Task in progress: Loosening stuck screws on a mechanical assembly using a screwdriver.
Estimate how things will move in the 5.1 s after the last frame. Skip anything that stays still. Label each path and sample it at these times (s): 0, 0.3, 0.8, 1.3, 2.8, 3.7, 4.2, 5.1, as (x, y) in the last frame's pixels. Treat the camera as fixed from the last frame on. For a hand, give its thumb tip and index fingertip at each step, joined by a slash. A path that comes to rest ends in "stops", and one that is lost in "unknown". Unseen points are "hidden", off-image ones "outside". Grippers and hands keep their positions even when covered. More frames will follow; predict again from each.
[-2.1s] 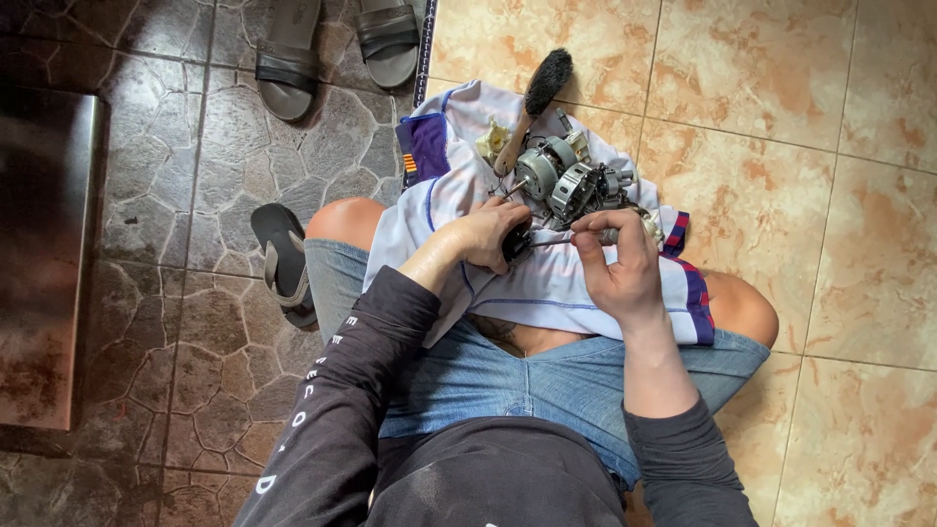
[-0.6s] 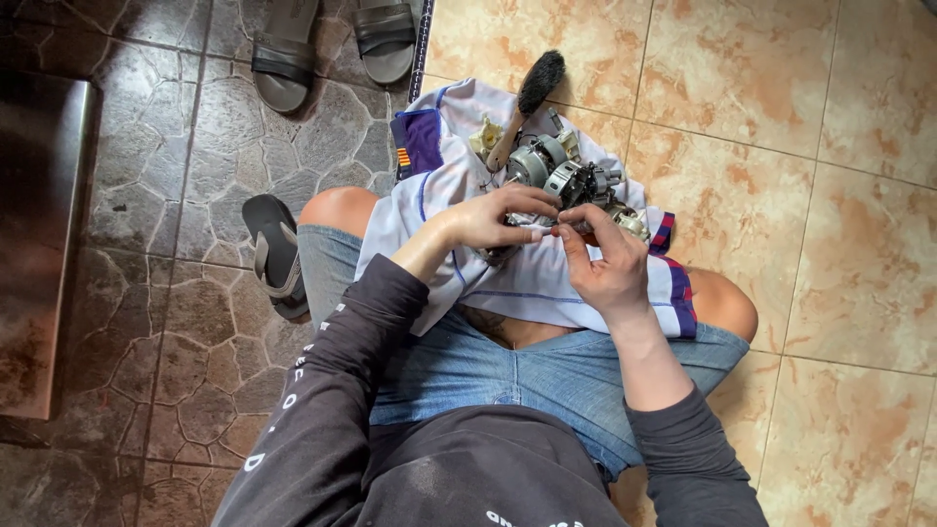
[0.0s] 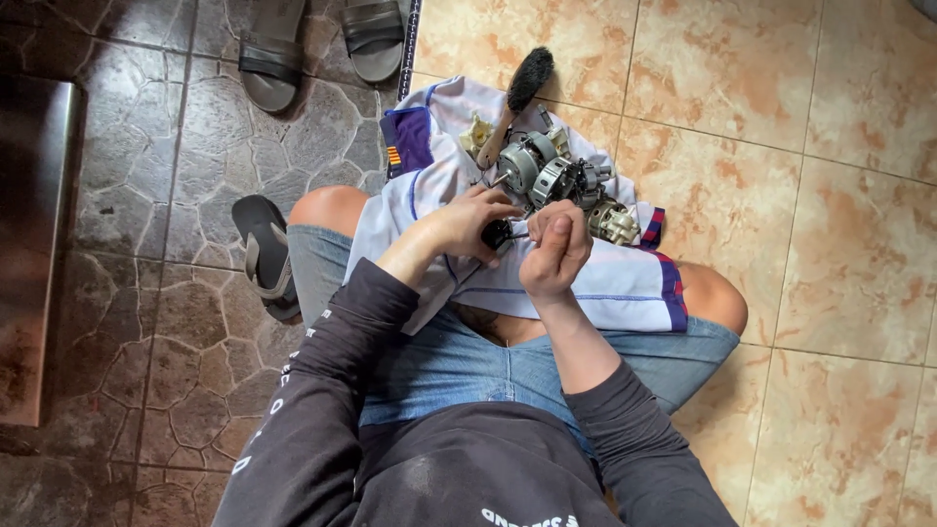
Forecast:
long screwdriver with red and clear handle: (536, 231) (537, 233) (541, 227) (543, 233) (558, 218) (550, 221) (552, 227) (564, 225)
left hand: (494, 270)/(517, 216) (493, 260)/(505, 218) (492, 259)/(504, 219) (490, 259)/(502, 215) (491, 260)/(505, 214) (489, 260)/(505, 214) (491, 260)/(507, 213) (487, 262)/(510, 191)
right hand: (568, 216)/(543, 238) (568, 210)/(548, 240) (586, 177)/(560, 225) (590, 192)/(578, 238) (578, 202)/(573, 182) (551, 221)/(570, 205) (552, 221)/(576, 208) (574, 223)/(595, 184)

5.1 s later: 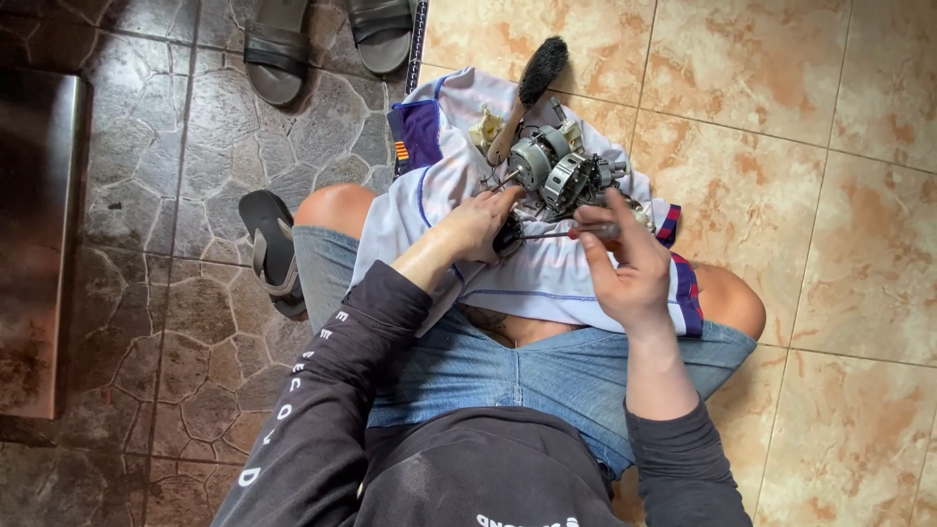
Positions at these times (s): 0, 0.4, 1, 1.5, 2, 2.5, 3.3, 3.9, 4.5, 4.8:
long screwdriver with red and clear handle: (574, 234) (632, 238) (635, 235) (629, 237) (651, 233) (602, 235) (575, 233) (576, 161) (557, 260) (545, 253)
metal motor cover with black gearbox: (507, 234) (513, 232) (513, 244) (516, 241) (519, 237) (512, 192) (518, 211) (523, 200) (470, 163) (478, 170)
left hand: (494, 264)/(518, 191) (506, 258)/(506, 211) (505, 265)/(520, 233) (492, 251)/(525, 218) (518, 246)/(532, 206) (497, 166)/(516, 160) (521, 201)/(528, 170) (500, 169)/(530, 182) (446, 131)/(485, 132) (456, 138)/(495, 142)
right hand: (585, 232)/(607, 192) (666, 240)/(694, 219) (672, 231)/(697, 211) (660, 234)/(682, 213) (693, 229)/(715, 229) (626, 243)/(635, 246) (548, 248)/(567, 220) (519, 214)/(555, 189) (565, 288)/(553, 261) (559, 281)/(544, 258)

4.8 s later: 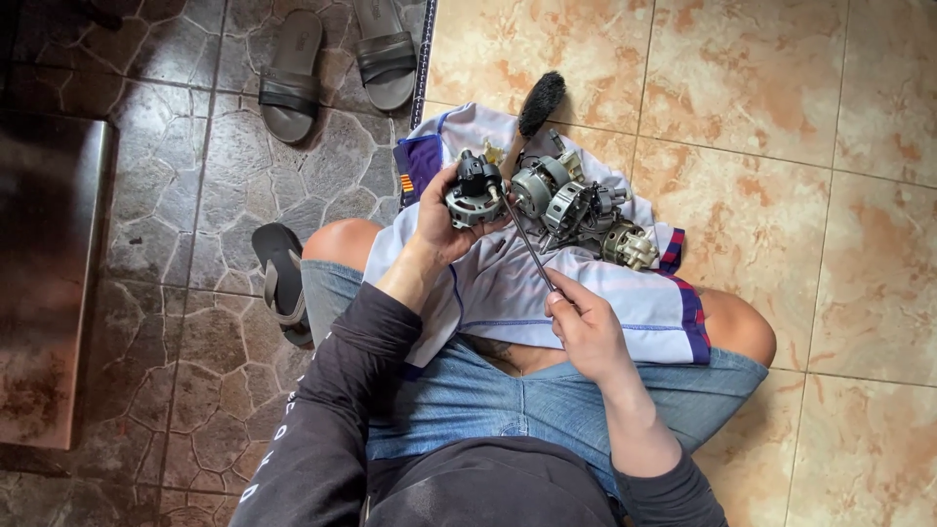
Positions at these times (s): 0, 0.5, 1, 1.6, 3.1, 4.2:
long screwdriver with red and clear handle: (542, 271) (542, 271) (544, 271) (542, 279) (544, 271) (560, 293)
left hand: (453, 162)/(491, 165) (453, 161)/(491, 166) (451, 161)/(490, 165) (459, 168)/(487, 172) (467, 171)/(492, 185) (448, 164)/(487, 170)
right hand: (556, 298)/(541, 276) (558, 301)/(544, 277) (558, 301)/(545, 277) (561, 294)/(536, 277) (557, 306)/(551, 273) (575, 316)/(555, 286)

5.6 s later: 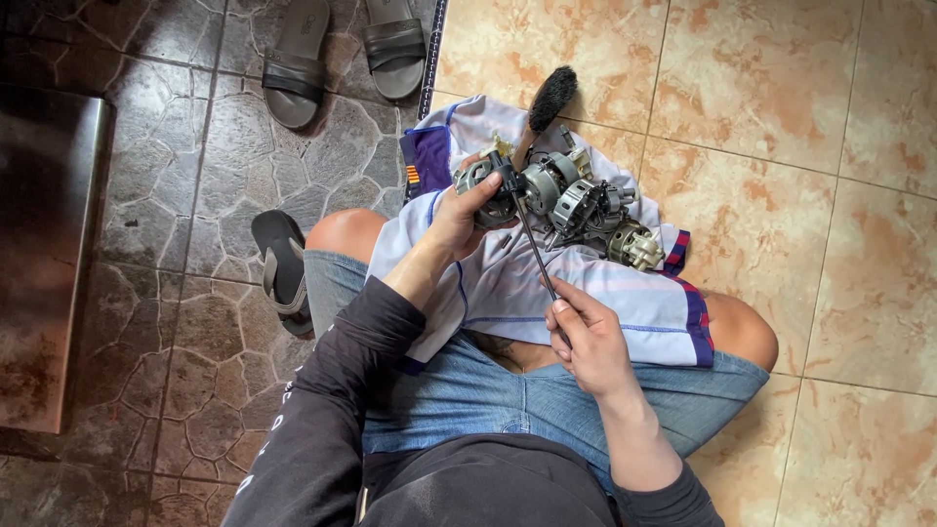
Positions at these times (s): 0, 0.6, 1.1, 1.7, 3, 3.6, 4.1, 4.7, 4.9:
long screwdriver with red and clear handle: (545, 275) (549, 277) (554, 270) (552, 274) (560, 274) (565, 287) (564, 278) (560, 276) (571, 278)
left hand: (493, 169)/(493, 164) (503, 183)/(492, 154) stops
right hand: (561, 306)/(545, 279) (563, 305)/(544, 283) (561, 304)/(556, 273) (571, 299)/(551, 288) (587, 303)/(562, 282) (587, 314)/(562, 290) (581, 329)/(581, 281) (586, 321)/(579, 286) (578, 320)/(595, 300)

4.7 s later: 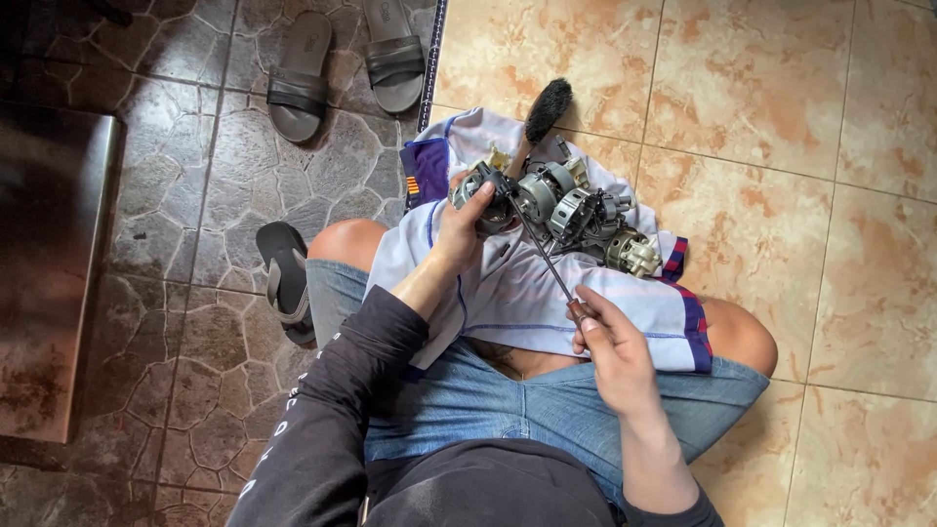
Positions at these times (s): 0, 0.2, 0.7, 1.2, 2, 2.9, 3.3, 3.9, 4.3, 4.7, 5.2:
long screwdriver with red and clear handle: (558, 280) (569, 282) (566, 281) (555, 285) (548, 290) (564, 283) (569, 311) (588, 297) (567, 293) stops
left hand: (492, 187)/(481, 172) (498, 190)/(480, 171) (498, 190)/(484, 173) (501, 196)/(486, 172) (499, 199)/(492, 176) (496, 190)/(492, 173) (492, 179)/(474, 166) (472, 169)/(516, 186) stops
right hand: (585, 324)/(577, 290) (577, 323)/(593, 304) (564, 318)/(579, 288) (585, 316)/(563, 307) (548, 334)/(562, 325) (558, 323)/(565, 326) (577, 329)/(571, 312) (599, 310)/(576, 308) (584, 317)/(563, 312) stops

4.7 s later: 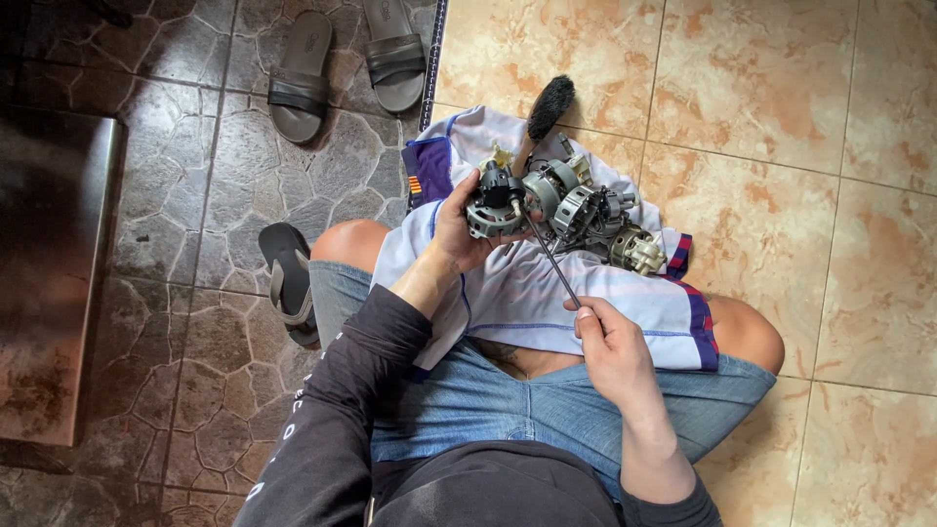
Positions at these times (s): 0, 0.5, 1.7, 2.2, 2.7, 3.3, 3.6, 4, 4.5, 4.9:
long screwdriver with red and clear handle: (568, 288) (567, 287) (557, 295) (546, 296) (554, 289) (567, 285) (573, 289) (562, 289) (546, 291) (546, 293)
metal motor cover with black gearbox: (495, 203) (496, 203) (496, 206) (496, 209) (494, 206) (495, 204) (508, 210) (499, 218) stops
left hand: (470, 167)/(515, 179) (471, 167)/(516, 178) (473, 174)/(509, 177) (478, 196)/(506, 187) (478, 195)/(503, 190) (489, 196)/(498, 173) (485, 185)/(500, 172) (486, 187)/(506, 181) (495, 197)/(500, 187) (499, 198)/(511, 187)
right hand: (586, 313)/(563, 310) (584, 311)/(561, 308) (573, 315)/(557, 312) (559, 316)/(539, 311) (564, 303)/(544, 300) (576, 315)/(572, 284) (580, 321)/(575, 284) (573, 327)/(564, 290) (564, 321)/(549, 289) (561, 322)/(539, 288)

